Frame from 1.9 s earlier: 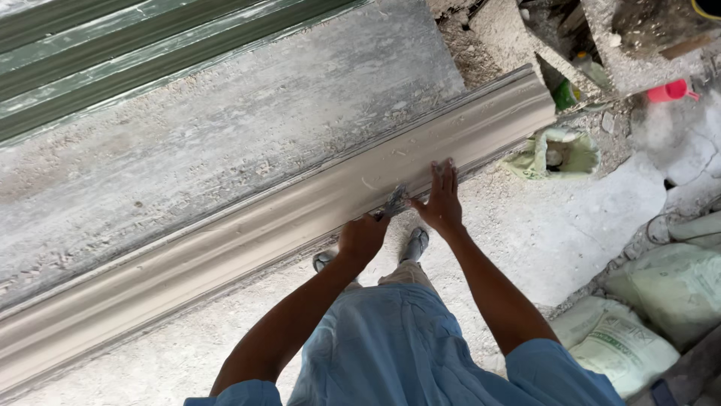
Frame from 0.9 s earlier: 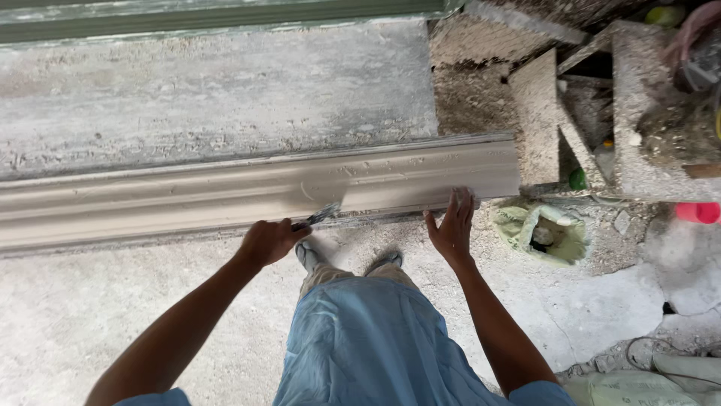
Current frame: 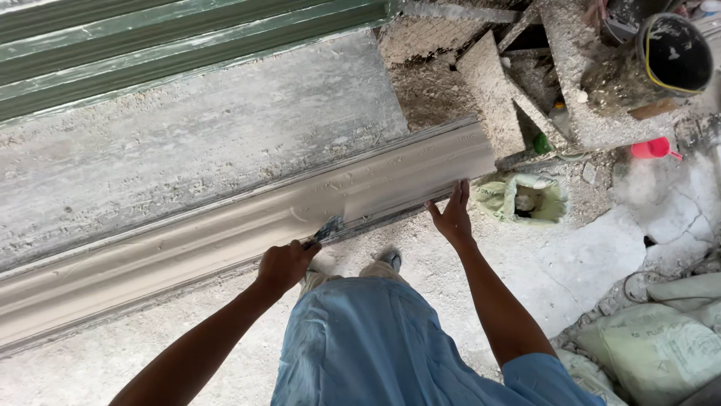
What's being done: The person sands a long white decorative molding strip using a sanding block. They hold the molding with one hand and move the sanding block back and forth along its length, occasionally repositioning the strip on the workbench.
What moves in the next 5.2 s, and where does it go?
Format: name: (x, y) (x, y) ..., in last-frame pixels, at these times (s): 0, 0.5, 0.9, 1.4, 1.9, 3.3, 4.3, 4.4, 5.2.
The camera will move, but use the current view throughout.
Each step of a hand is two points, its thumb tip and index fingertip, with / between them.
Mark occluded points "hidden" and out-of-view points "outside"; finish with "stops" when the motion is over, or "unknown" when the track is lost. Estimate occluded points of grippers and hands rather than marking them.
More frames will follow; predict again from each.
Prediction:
small metal scraper: (322, 233) (366, 218) (377, 216) (400, 207) (419, 208) (471, 178) (495, 169) (493, 174) (451, 212)
left hand: (318, 251)/(326, 238) (348, 240)/(353, 232) (362, 241)/(364, 230) (383, 230)/(391, 219) (417, 223)/(423, 212) (467, 198)/(468, 193) (489, 190)/(485, 191) (494, 189)/(492, 189) (447, 230)/(446, 202)
right hand: (426, 200)/(461, 177) (426, 202)/(461, 181) (426, 204)/(461, 184) (428, 205)/(461, 181) (482, 187)/(515, 156) (497, 177)/(508, 147) (507, 185)/(515, 166) (504, 188)/(510, 173) (509, 230)/(502, 240)

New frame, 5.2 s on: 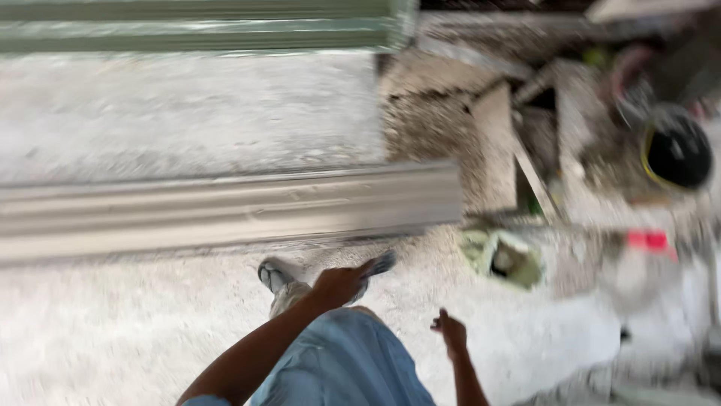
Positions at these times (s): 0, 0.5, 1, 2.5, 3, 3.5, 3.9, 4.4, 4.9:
small metal scraper: (375, 267) (171, 340) outside outside outside outside outside outside outside
left hand: (365, 283)/(374, 256) (179, 357)/(174, 356) outside outside outside outside outside outside outside
right hand: (436, 305)/(429, 313) (320, 300)/(323, 309) (78, 319)/(106, 327) outside outside outside outside outside outside

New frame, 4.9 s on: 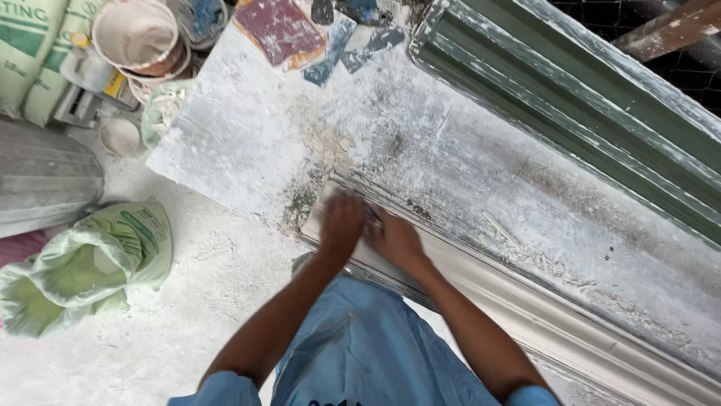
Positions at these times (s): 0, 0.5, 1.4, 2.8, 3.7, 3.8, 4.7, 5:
small metal scraper: (368, 213) (354, 213) (354, 190) (365, 182) (387, 204) (349, 186) (409, 214) (398, 205)
left hand: (357, 220)/(353, 204) (344, 219)/(345, 198) (348, 230)/(342, 204) (346, 207)/(351, 185) (368, 209)/(381, 203) (331, 187)/(344, 180) (389, 198)/(404, 204) (379, 187)/(403, 193)
right hand: (370, 228)/(370, 206) (355, 231)/(360, 208) (374, 212)/(375, 202) (364, 252)/(370, 231) (501, 297)/(521, 295) (504, 298)/(523, 296) (516, 312)/(528, 315) (514, 314)/(530, 315)

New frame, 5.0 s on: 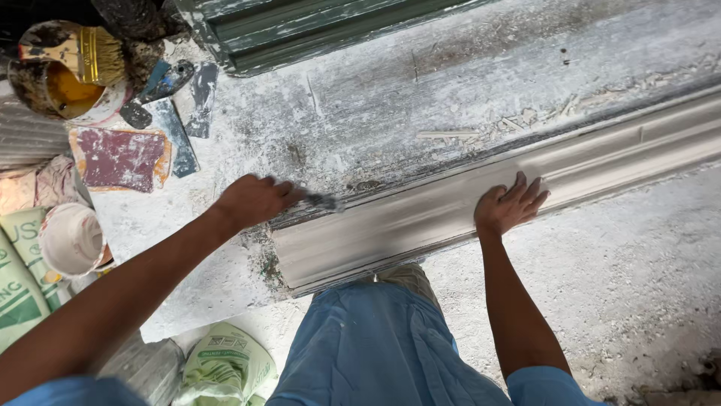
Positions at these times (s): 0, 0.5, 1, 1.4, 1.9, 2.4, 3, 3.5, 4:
small metal scraper: (312, 200) (287, 228) (278, 232) (404, 192) (372, 209) (370, 212) (441, 188) (306, 218) (396, 190)
left hand: (282, 201)/(307, 186) (283, 242)/(291, 219) (272, 246)/(282, 222) (386, 211)/(407, 189) (349, 227)/(352, 222) (355, 224)/(358, 218) (426, 203)/(422, 204) (300, 229)/(296, 215) (391, 200)/(387, 190)

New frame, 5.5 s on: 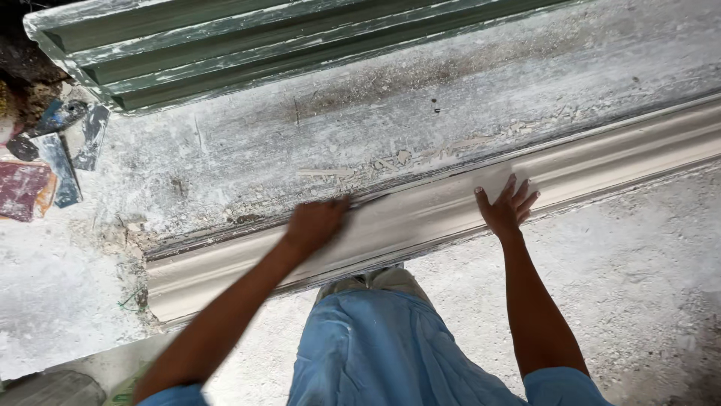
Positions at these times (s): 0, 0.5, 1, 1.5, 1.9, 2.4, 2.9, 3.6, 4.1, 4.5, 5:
small metal scraper: (360, 202) (374, 203) (414, 194) (409, 196) (288, 215) (358, 201) (430, 180) (403, 184) (359, 194) (403, 187) (433, 171)
left hand: (345, 216)/(347, 199) (355, 211)/(361, 204) (396, 204)/(392, 202) (389, 204)/(397, 198) (275, 227)/(275, 211) (349, 214)/(344, 205) (410, 198)/(406, 185) (390, 202)/(383, 186) (352, 208)/(343, 198) (385, 200)/(378, 198) (419, 177)/(415, 174)

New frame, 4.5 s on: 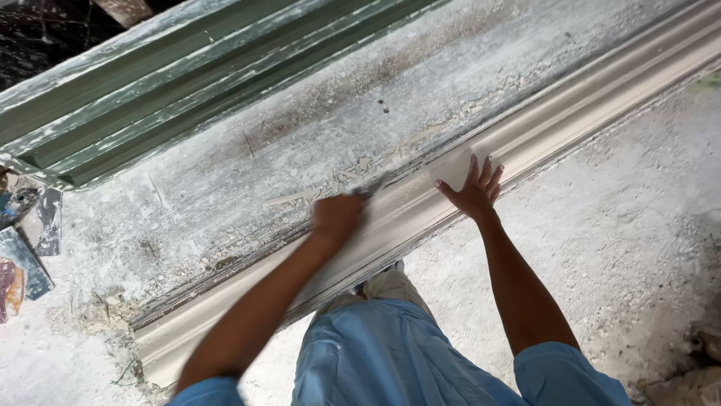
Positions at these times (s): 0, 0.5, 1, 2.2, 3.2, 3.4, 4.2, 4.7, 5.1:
small metal scraper: (370, 192) (396, 170) (384, 192) (383, 176) (396, 166) (404, 165) (394, 167) (413, 155) (408, 164)
left hand: (354, 208)/(348, 207) (383, 178)/(379, 176) (359, 212)/(369, 197) (356, 197)/(375, 176) (384, 174)/(386, 158) (397, 170)/(394, 160) (383, 180)/(383, 166) (401, 159)/(403, 147) (404, 173)/(401, 162)
right hand: (437, 186)/(476, 155) (442, 184)/(481, 153) (435, 186)/(473, 156) (520, 118)/(534, 108) (530, 123)/(537, 114) (532, 123)/(539, 112) (533, 126)/(539, 117) (525, 125)/(533, 113) (531, 125)/(538, 116)

